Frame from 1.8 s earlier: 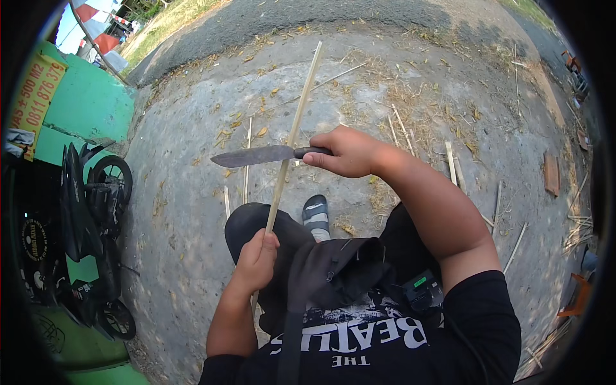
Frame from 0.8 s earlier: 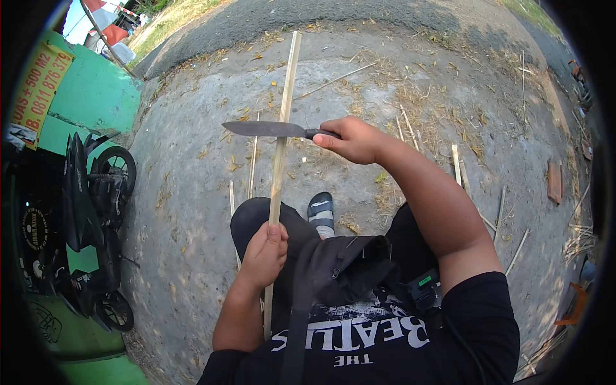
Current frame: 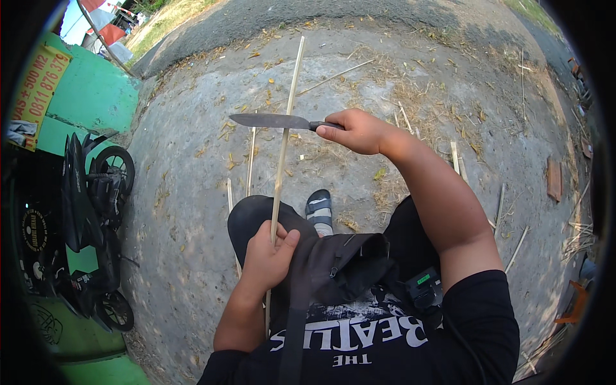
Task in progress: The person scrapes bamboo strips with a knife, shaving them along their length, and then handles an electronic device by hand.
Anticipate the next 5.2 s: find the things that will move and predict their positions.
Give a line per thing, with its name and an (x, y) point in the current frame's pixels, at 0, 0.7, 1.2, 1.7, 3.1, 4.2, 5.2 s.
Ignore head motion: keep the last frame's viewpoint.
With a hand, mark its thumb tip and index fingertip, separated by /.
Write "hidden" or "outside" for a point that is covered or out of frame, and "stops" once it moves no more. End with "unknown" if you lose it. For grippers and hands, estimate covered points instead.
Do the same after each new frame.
large knife with dark handle: (286, 121) (283, 123) (298, 84) (353, 51) (357, 54) (269, 186) (272, 170)
long bamboo strip: (279, 181) (274, 184) (282, 182) (308, 167) (321, 162) (280, 167) (284, 181)
left hand: (296, 232)/(284, 239) (299, 236)/(278, 237) (296, 238)/(285, 240) (298, 219)/(307, 225) (378, 270)/(340, 230) (279, 197)/(280, 201) (285, 197)/(282, 199)
right hand: (315, 139)/(331, 144) (312, 145)/(326, 150) (326, 110)/(334, 124) (326, 105)/(344, 106) (337, 106)/(351, 105) (300, 173)/(317, 164) (305, 162)/(323, 154)

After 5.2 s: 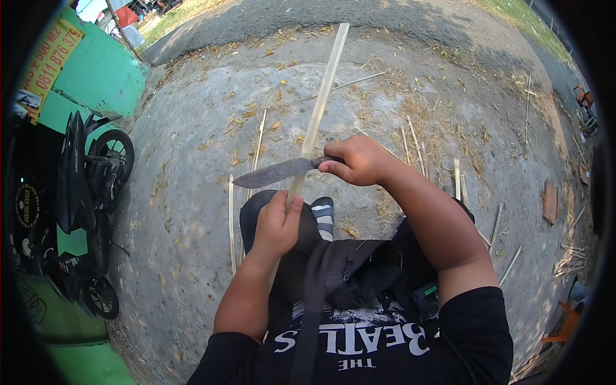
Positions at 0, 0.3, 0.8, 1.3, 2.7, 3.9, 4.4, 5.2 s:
large knife with dark handle: (288, 169) (285, 180) (310, 124) (291, 153) (298, 147) (297, 160) (307, 148) (294, 173)
long bamboo strip: (298, 181) (293, 169) (290, 170) (290, 172) (291, 176) (292, 177) (298, 174) (300, 183)
left hand: (299, 197)/(294, 199) (292, 198)/(290, 206) (299, 201)/(291, 209) (298, 200)/(291, 206) (300, 200)/(291, 205) (302, 212)/(292, 210) (304, 207)/(294, 206) (304, 199)/(296, 204)
right hand: (323, 164)/(339, 159) (323, 179)/(340, 170) (334, 139)/(348, 145) (325, 158)/(338, 160) (324, 160)/(343, 156) (328, 160)/(345, 163) (332, 163)/(352, 160) (323, 180)/(343, 169)

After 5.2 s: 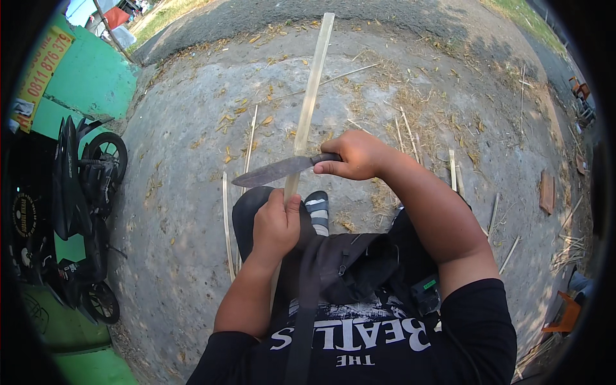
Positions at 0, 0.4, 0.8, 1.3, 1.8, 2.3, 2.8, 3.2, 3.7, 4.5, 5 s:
large knife with dark handle: (286, 167) (293, 156) (296, 148) (289, 167) (307, 121) (290, 155) (296, 132) (291, 154) (298, 130) (291, 157) (319, 108)
right hand: (316, 173)/(336, 162) (324, 161)/(344, 154) (324, 156)/(343, 151) (324, 157)/(342, 152) (330, 143)/(343, 145) (321, 164)/(339, 156) (321, 151)/(340, 151) (322, 156)/(342, 153) (323, 144)/(339, 144) (326, 152)/(346, 146) (341, 124)/(356, 131)

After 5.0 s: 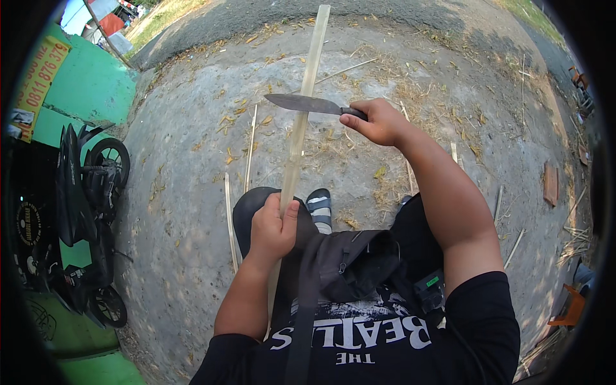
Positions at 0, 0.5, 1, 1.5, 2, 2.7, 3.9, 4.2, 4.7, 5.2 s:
large knife with dark handle: (316, 105) (289, 145) (297, 136) (305, 114) (288, 160) (290, 152) (312, 130) (312, 126) (301, 134) (301, 160)
right hand: (338, 120)/(354, 127) (322, 146)/(343, 141) (324, 144)/(343, 141) (329, 134)/(347, 135) (319, 164)/(341, 153) (320, 155)/(341, 148) (333, 142)/(348, 138) (333, 138)/(347, 135) (329, 145)/(342, 142) (327, 158)/(340, 150)

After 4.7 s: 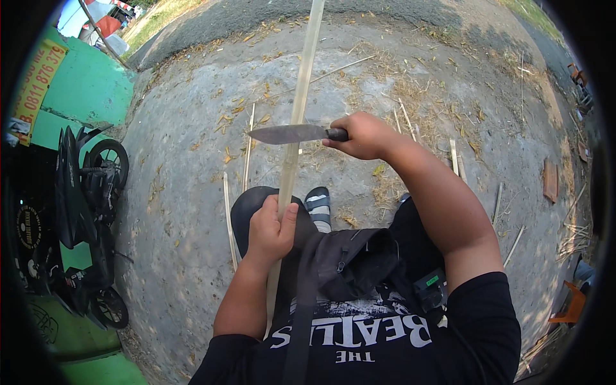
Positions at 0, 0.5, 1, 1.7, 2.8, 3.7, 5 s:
large knife with dark handle: (299, 133) (300, 159) (313, 103) (346, 62) (384, 57) (286, 164) (296, 143)
long bamboo strip: (290, 165) (294, 177) (295, 168) (318, 156) (301, 168) (288, 149) (281, 163)
left hand: (295, 205)/(288, 205) (298, 207)/(290, 206) (298, 207)/(290, 206) (317, 198)/(301, 194) (257, 286)/(249, 289) (277, 221)/(264, 226) (275, 217)/(263, 217)
right hand: (328, 144)/(341, 141) (326, 157)/(339, 149) (333, 127)/(347, 127) (329, 102)/(333, 115) (365, 76)/(369, 91) (315, 157)/(332, 151) (321, 152)/(335, 149)

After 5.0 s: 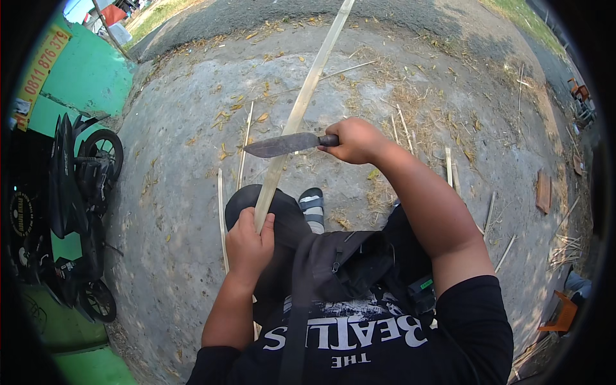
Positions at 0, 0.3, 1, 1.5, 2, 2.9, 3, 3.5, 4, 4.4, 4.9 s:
large knife with dark handle: (294, 142) (288, 144) (282, 160) (283, 153) (298, 124) (295, 127) (305, 127) (298, 127) (287, 136) (279, 144) (291, 127)
long bamboo strip: (278, 162) (278, 163) (293, 145) (283, 168) (279, 152) (274, 154) (280, 155) (277, 154) (267, 155) (270, 131) (274, 137)
left hand: (270, 214)/(259, 215) (271, 214)/(259, 215) (269, 215)/(259, 218) (270, 215)/(260, 217) (265, 214)/(257, 218) (263, 217)/(256, 220) (264, 217)/(257, 219) (263, 215)/(257, 219) (257, 208)/(255, 216) stops
right hand: (318, 153)/(332, 151) (316, 152)/(328, 151) (315, 161)/(328, 157) (311, 162)/(327, 159) (319, 148)/(332, 148) (322, 142)/(339, 144) (327, 140)/(343, 141) (323, 146)/(337, 146) (321, 148)/(329, 133) (310, 149)/(323, 143) (318, 141)/(328, 138)

